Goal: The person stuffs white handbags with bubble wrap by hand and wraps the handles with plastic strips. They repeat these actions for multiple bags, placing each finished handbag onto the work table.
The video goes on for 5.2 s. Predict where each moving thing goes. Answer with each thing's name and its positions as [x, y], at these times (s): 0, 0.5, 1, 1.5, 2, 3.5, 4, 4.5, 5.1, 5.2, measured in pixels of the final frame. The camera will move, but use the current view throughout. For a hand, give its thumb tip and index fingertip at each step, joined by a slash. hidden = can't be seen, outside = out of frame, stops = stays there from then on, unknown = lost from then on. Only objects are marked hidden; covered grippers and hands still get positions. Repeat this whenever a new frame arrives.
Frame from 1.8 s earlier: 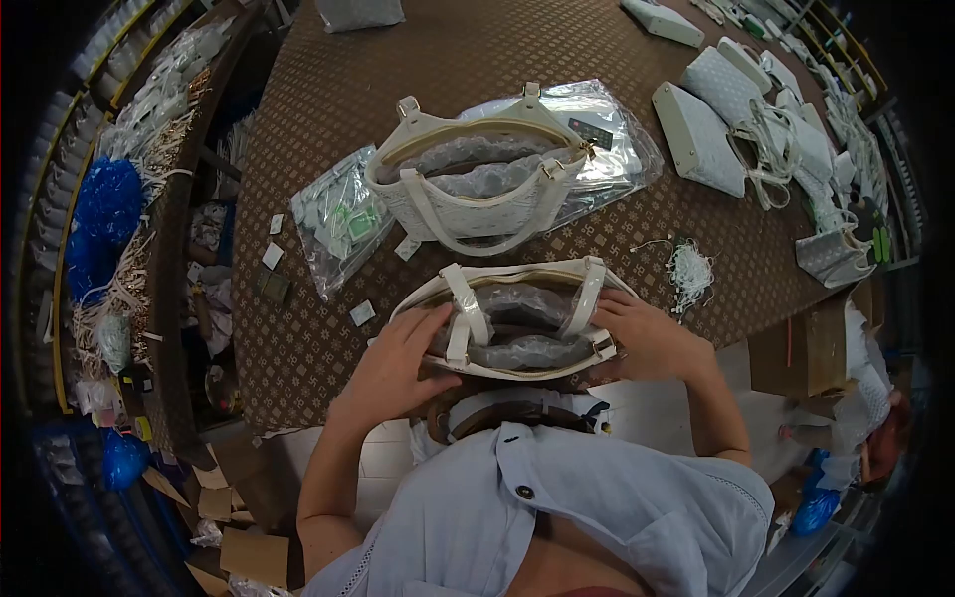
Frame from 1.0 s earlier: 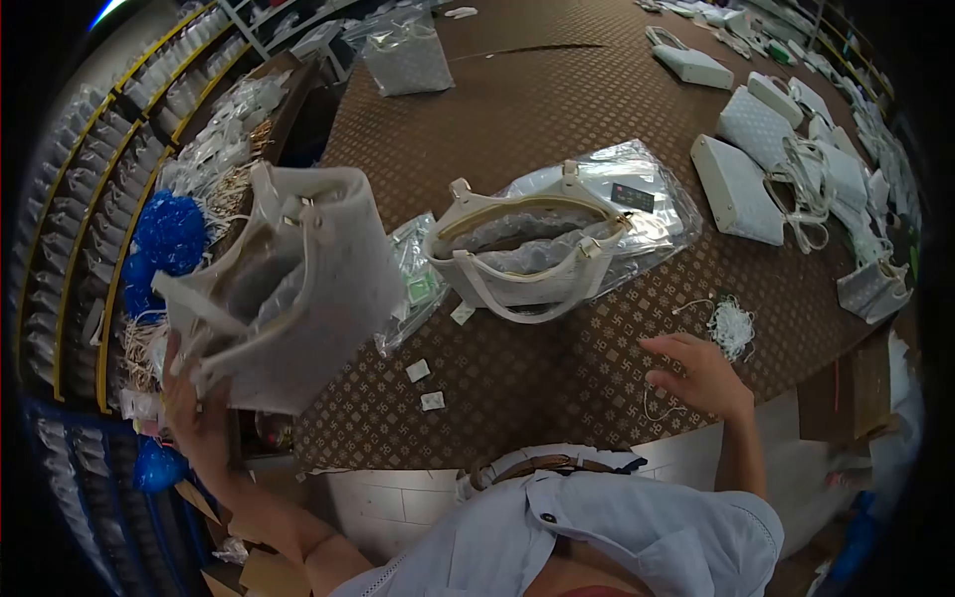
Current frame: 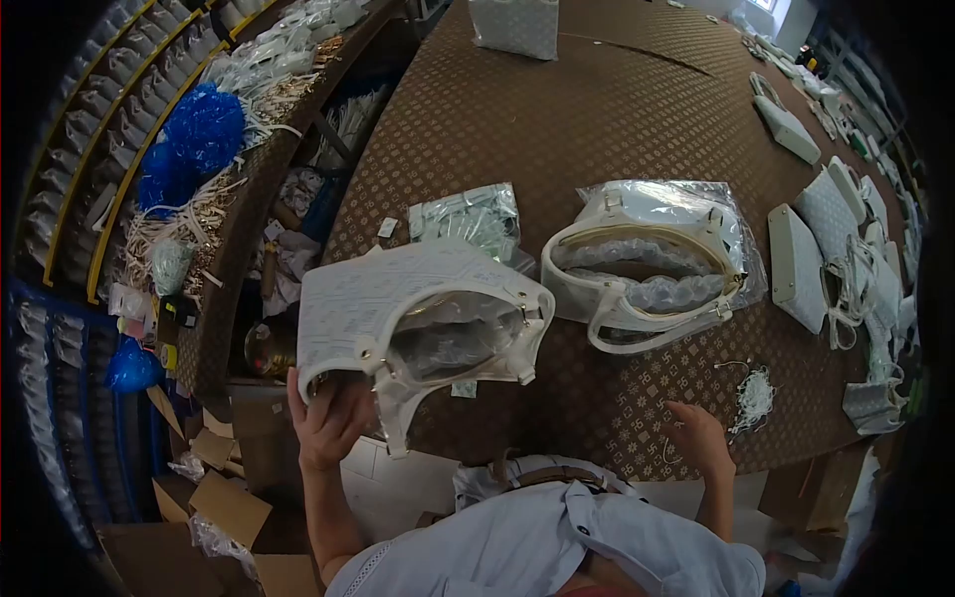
white handbag stuffed with bubble wrap: [421, 325] [488, 380] [452, 259] [608, 205] [589, 204] [675, 226] stops
white handbag stuffed with bubble wrap: [642, 272] [642, 272] [658, 266] [689, 376] [672, 380] [651, 361] [647, 356] [715, 522] [726, 449] [698, 404]
left hand: [357, 395]/[361, 396] [367, 440]/[368, 427] [314, 354]/[305, 344] [528, 242]/[537, 230] [534, 225]/[536, 212] [596, 398]/[614, 370] [598, 404]/[610, 370] outside/[710, 552] [728, 424]/[783, 388] [648, 354]/[677, 353]
right hand: [666, 430]/[671, 405] [677, 406]/[694, 364] [669, 324]/[668, 305] [685, 435]/[682, 430] [669, 445]/[666, 441] [617, 459]/[622, 434] [621, 469]/[623, 464] [775, 584]/[847, 474] [829, 362]/[857, 316] [792, 322]/[791, 292]

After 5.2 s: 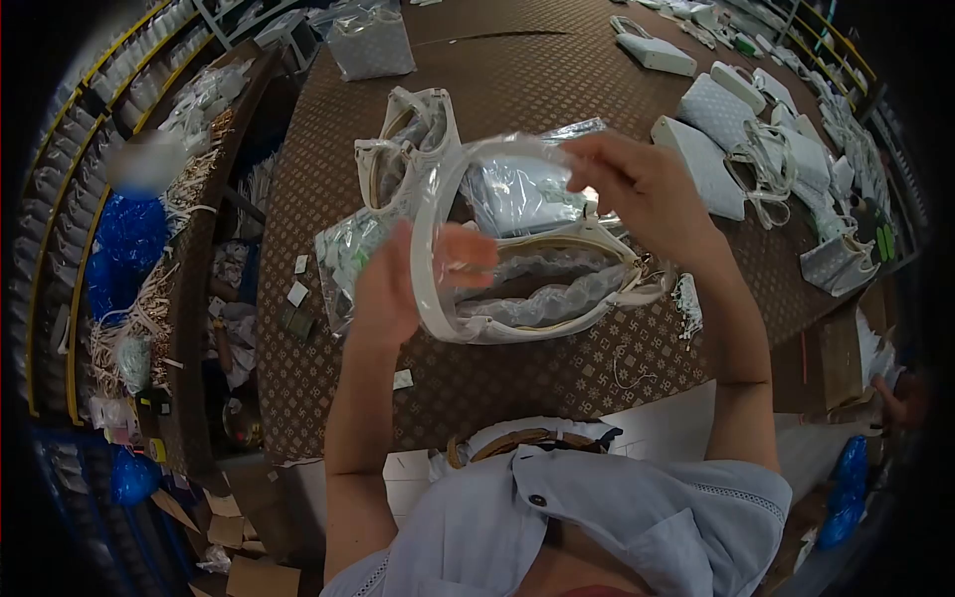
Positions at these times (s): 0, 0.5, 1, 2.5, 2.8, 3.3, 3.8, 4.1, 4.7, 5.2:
white handbag stuffed with bubble wrap: [540, 284] [536, 302] [531, 302] [543, 295] [543, 299] [547, 286] [546, 291] [543, 299] [544, 304] [544, 288]
left hand: [436, 245]/[486, 243] [520, 321]/[518, 293] [513, 342]/[508, 337] [510, 343]/[507, 283] [470, 251]/[458, 206] [510, 156]/[478, 96] [470, 289]/[467, 286] [492, 310]/[488, 311] [524, 326]/[511, 324] [507, 318]/[513, 310]
right hand: [586, 165]/[571, 142] [549, 282]/[550, 278] [544, 302]/[542, 300] [624, 315]/[602, 269] [619, 216]/[608, 225] [657, 292]/[602, 166] [559, 293]/[554, 284] [550, 313]/[546, 311] [538, 332]/[535, 331] [535, 316]/[533, 313]

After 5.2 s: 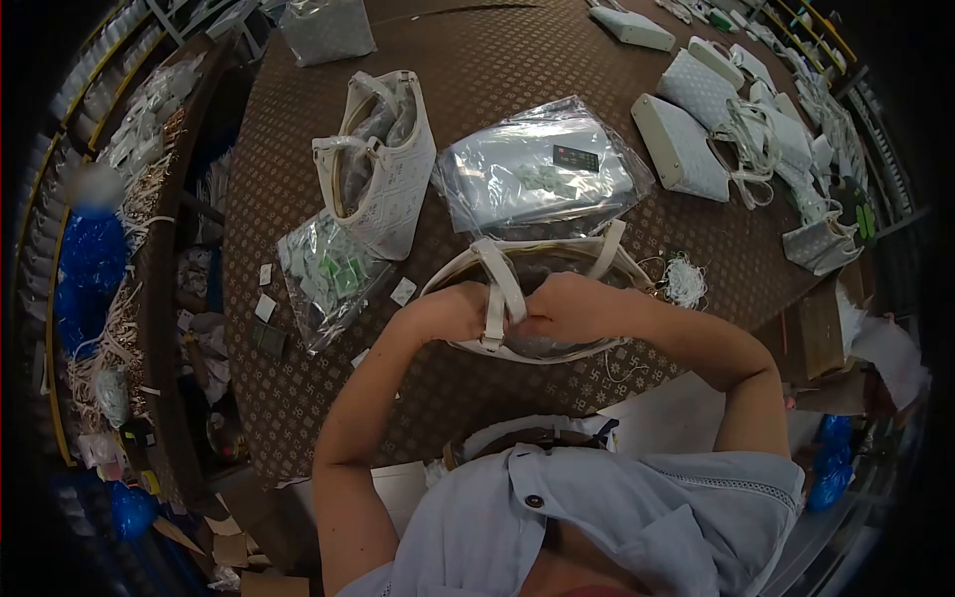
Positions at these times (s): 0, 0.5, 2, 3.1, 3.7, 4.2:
white handbag stuffed with bubble wrap: [539, 298] [540, 296] [548, 303] [543, 317] [525, 361] [487, 254]
left hand: [500, 334]/[505, 322] [485, 314]/[495, 300] [444, 339]/[455, 303] [436, 308]/[455, 305] [427, 325]/[444, 320] [361, 278]/[384, 262]
right hand: [532, 332]/[528, 327] [603, 285]/[615, 280] [629, 302]/[621, 265] [658, 257]/[633, 254] [611, 321]/[590, 317] [599, 245]/[567, 249]

